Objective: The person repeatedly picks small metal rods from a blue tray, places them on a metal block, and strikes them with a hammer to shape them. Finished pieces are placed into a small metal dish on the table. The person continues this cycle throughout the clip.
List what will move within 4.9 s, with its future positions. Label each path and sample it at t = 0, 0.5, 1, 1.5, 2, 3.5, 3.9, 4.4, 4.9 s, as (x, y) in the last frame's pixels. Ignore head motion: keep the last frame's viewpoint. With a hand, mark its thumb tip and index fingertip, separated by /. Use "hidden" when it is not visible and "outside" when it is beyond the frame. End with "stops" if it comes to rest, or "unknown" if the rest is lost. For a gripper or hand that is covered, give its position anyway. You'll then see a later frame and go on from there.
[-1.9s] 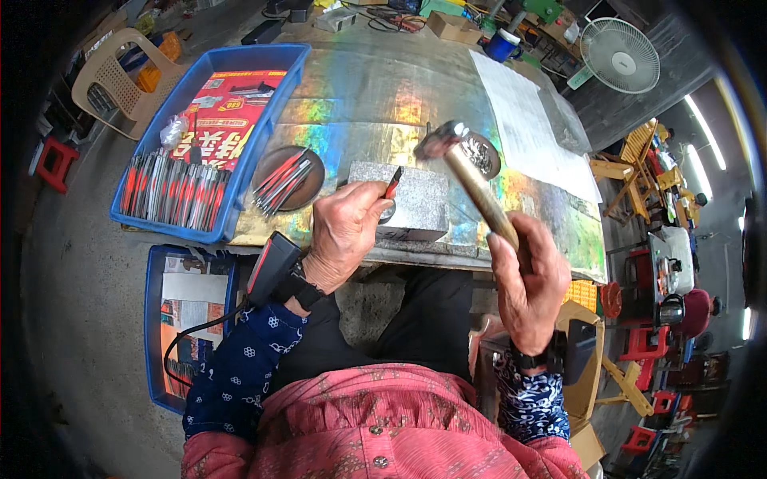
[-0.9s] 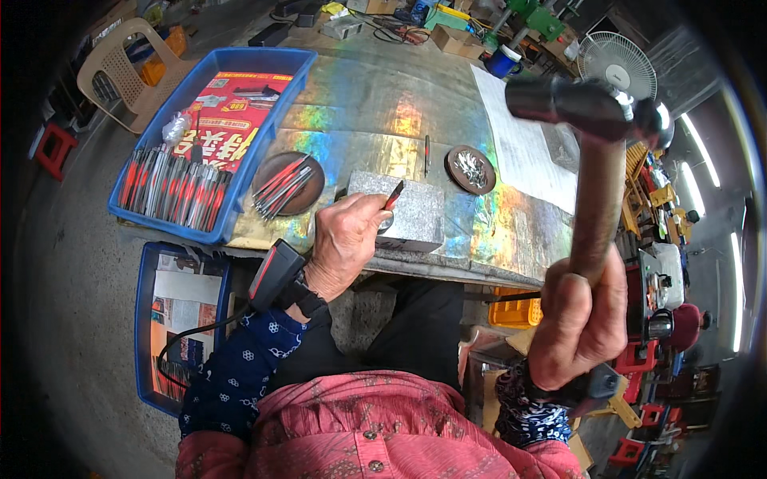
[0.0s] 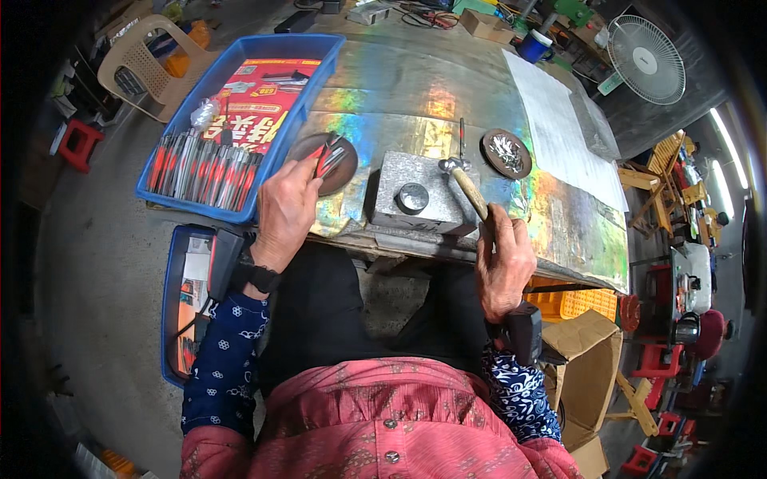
ball-peen hammer with wooden handle: (471, 194) (453, 197) stops
red and steel rod: hidden hidden hidden hidden hidden (382, 179) (393, 186) (379, 184) (393, 203)
small metal tip: hidden hidden hidden hidden hidden hidden hidden (468, 220) (429, 240)
left hand: (317, 177)/(317, 158) (304, 179)/(307, 167) (275, 163)/(282, 150) (243, 170)/(247, 148) (232, 167)/(234, 144) (388, 176)/(388, 166) (396, 194)/(398, 184) (397, 196)/(399, 181) (395, 206)/(407, 198)
right hand: (488, 233)/(494, 204) (463, 236)/(475, 206) (465, 235)/(476, 205) (465, 236)/(477, 206) (483, 223)/(492, 210) (502, 198)/(509, 187) (506, 195)/(506, 181) (473, 225)/(475, 219) (437, 246)/(440, 241)

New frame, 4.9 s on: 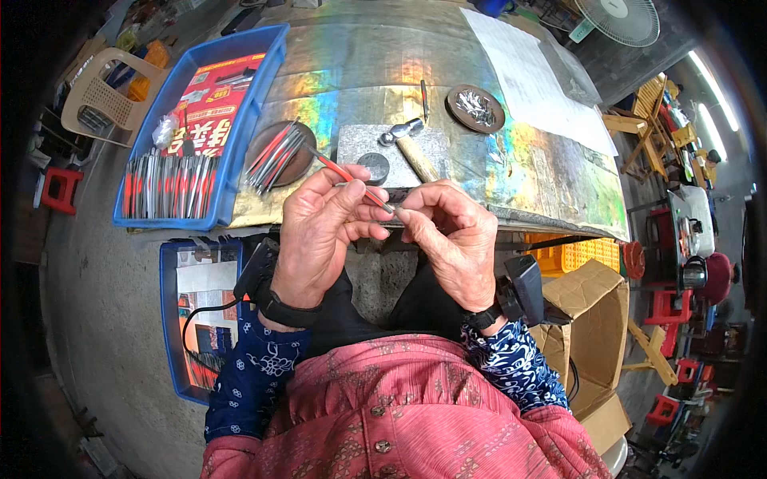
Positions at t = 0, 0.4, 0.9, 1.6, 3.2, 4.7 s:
ball-peen hammer with wooden handle: (419, 162) (419, 162) (419, 162) (420, 163) (490, 120) (438, 157)
red and steel rod: (349, 178) (349, 180) (351, 183) (331, 140) (385, 150) (294, 137)
small metal tip: (393, 211) (395, 210) (398, 205) (368, 173) hidden hidden
left hand: (350, 181)/(364, 171) (355, 186)/(364, 174) (360, 188)/(368, 176) (349, 150)/(350, 144) (380, 164)/(377, 152) (311, 147)/(315, 137)
right hand: (403, 215)/(406, 210) (405, 215)/(407, 214) (404, 213)/(408, 211) (438, 199)/(445, 175) (515, 209)/(527, 160) (463, 194)/(468, 164)

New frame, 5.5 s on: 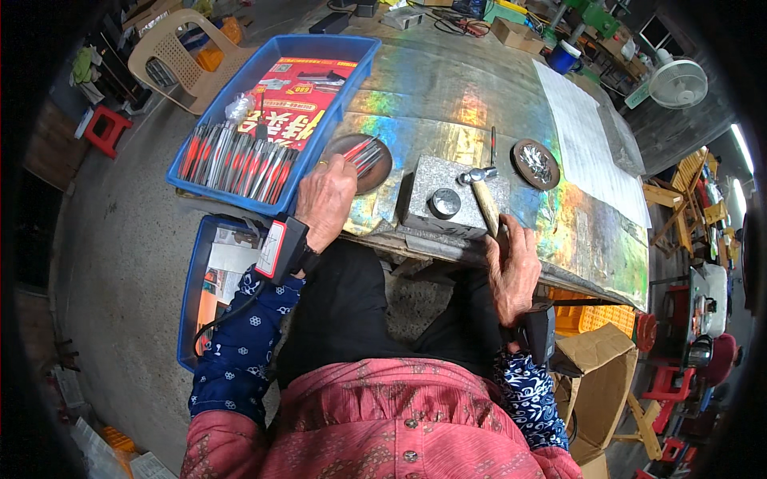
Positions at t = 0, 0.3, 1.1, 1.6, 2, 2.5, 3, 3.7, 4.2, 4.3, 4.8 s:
red and steel rod: hidden hidden hidden hidden hidden (321, 158) (418, 182) (424, 178) (428, 197) (431, 203) (427, 205)
small metal tip: hidden hidden hidden hidden hidden hidden hidden (522, 217) (469, 240) (465, 244) (458, 242)
left hand: (343, 179)/(346, 171) (352, 185)/(354, 179) (281, 165)/(282, 143) (268, 164)/(275, 141) (260, 170)/(254, 164) (320, 150)/(322, 141) (420, 178)/(422, 166) (426, 189)/(425, 179) (442, 211)/(445, 202) (440, 211)/(445, 206) (431, 209)/(438, 204)
right hand: (493, 240)/(506, 216) (494, 240)/(505, 216) (496, 240)/(508, 216) (509, 233)/(519, 221) (546, 219)/(548, 210) (529, 207)/(534, 207) (529, 207)/(535, 201) (526, 222)/(525, 210) (478, 249)/(478, 244) (473, 249)/(474, 243) (469, 251)/(471, 244)

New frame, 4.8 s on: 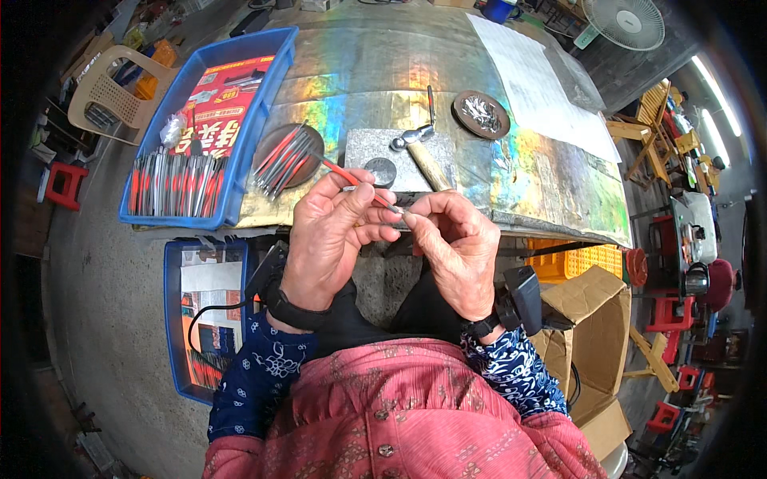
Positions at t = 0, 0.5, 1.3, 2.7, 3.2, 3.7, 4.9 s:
ball-peen hammer with wooden handle: (429, 168) (429, 168) (428, 169) (466, 144) (470, 130) (466, 146) (432, 167)
red and steel rod: (356, 181) (356, 182) (348, 140) (393, 153) (392, 153) (393, 153) hidden
small metal tip: (400, 212) (403, 207) (374, 173) hidden hidden hidden hidden
left hand: (360, 184)/(369, 177) (370, 189)/(376, 178) (365, 155)/(366, 147) (386, 168)/(383, 156) (387, 168)/(384, 156) (387, 167)/(384, 156) (272, 162)/(275, 147)
right hand: (413, 219)/(415, 211) (411, 213)/(414, 211) (444, 210)/(455, 182) (511, 216)/(516, 178) (512, 206)/(510, 171) (501, 203)/(500, 171) (447, 191)/(457, 174)

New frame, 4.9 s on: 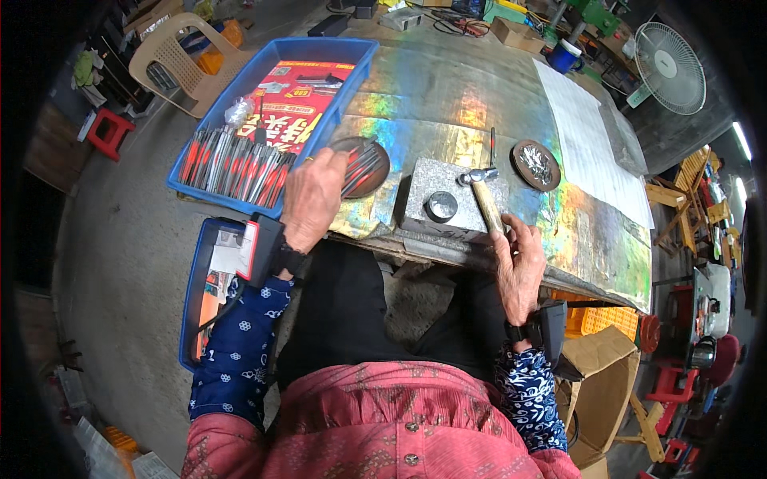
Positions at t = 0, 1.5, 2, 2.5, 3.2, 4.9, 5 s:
bunch of red and steel rods: (357, 168) (360, 155) (363, 160) (347, 133) (342, 143) (201, 337) (204, 338)
left hand: (338, 170)/(344, 156) (347, 177)/(343, 158) (346, 169)/(346, 154) (361, 139)/(355, 135) (364, 139)/(358, 134) (208, 331)/(197, 333) (212, 333)/(201, 335)
right hand: (496, 233)/(507, 218) (512, 224)/(505, 223) (512, 225)/(505, 223) (513, 226)/(509, 224) (515, 226)/(511, 225) (542, 221)/(545, 207) (544, 221)/(548, 207)

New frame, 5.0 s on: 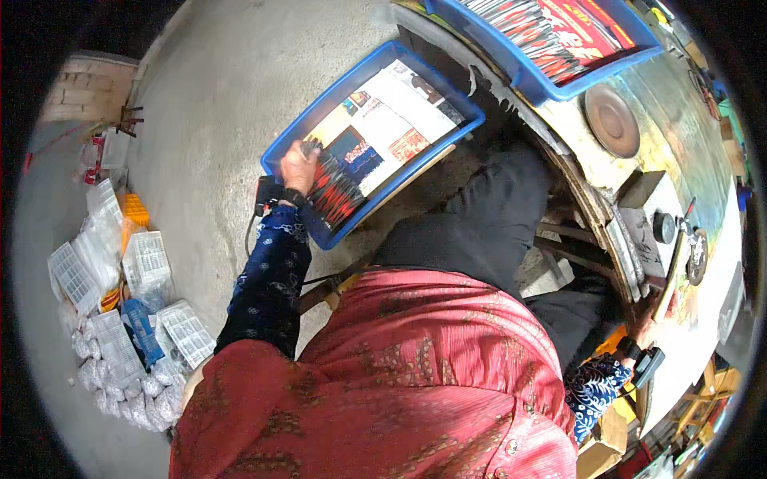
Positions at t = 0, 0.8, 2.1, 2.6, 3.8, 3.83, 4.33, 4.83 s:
blue plastic tray lined with paper: (372, 138) (372, 138) (372, 138) (372, 138) (370, 140) (370, 140) (395, 135) (395, 135)
left hand: (318, 149)/(303, 145) (340, 167)/(324, 162) (361, 196)/(366, 189) (347, 193)/(354, 188) (294, 218)/(290, 209) (294, 219)/(290, 210) (293, 113)/(278, 87) outside
right hand: (660, 294)/(668, 287) (662, 305)/(673, 295) (664, 299)/(672, 291) (666, 297)/(673, 290) (660, 295)/(667, 286) (660, 295)/(668, 287) (655, 285)/(658, 279) (654, 287)/(652, 282)

